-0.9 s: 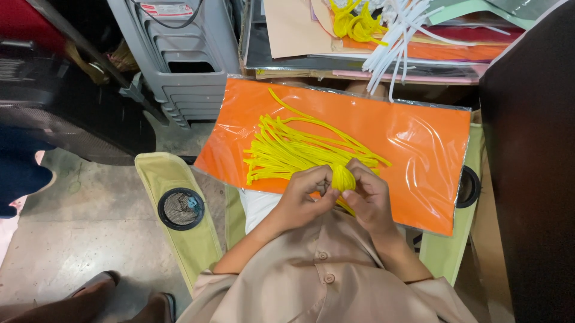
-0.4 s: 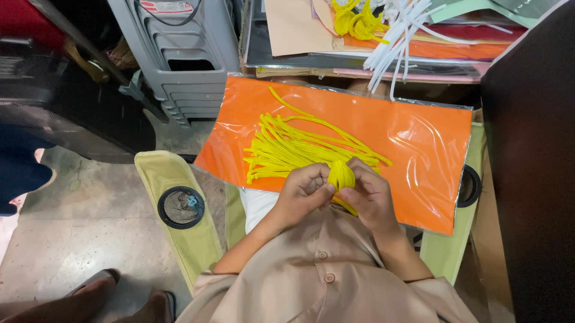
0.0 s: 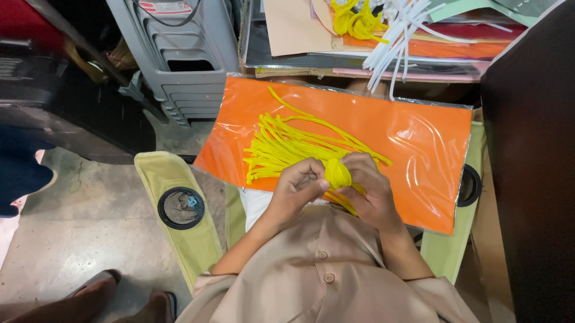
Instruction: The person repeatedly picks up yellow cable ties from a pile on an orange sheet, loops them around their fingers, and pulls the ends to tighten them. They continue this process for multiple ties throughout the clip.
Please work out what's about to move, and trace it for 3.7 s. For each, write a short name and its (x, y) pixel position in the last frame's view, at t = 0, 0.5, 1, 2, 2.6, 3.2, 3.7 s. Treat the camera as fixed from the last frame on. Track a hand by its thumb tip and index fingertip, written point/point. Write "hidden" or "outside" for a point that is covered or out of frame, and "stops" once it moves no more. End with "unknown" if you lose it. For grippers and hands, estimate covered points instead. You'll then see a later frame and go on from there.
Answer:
looped bundle of yellow ties (pipe cleaners): (337, 174) (329, 181) (322, 188) (307, 198) (305, 191) (315, 186) (329, 180)
left hand: (329, 182)/(325, 184) (327, 169)/(352, 156) (325, 170)/(353, 188) (314, 188)/(296, 212) (297, 169)/(300, 192) (303, 174)/(310, 183) (320, 184)/(323, 186)
right hand: (335, 185)/(333, 184) (330, 190)/(330, 189) (323, 193)/(325, 183) (317, 200)/(313, 192) (319, 187)/(314, 192) (324, 179)/(321, 184) (346, 166)/(338, 169)

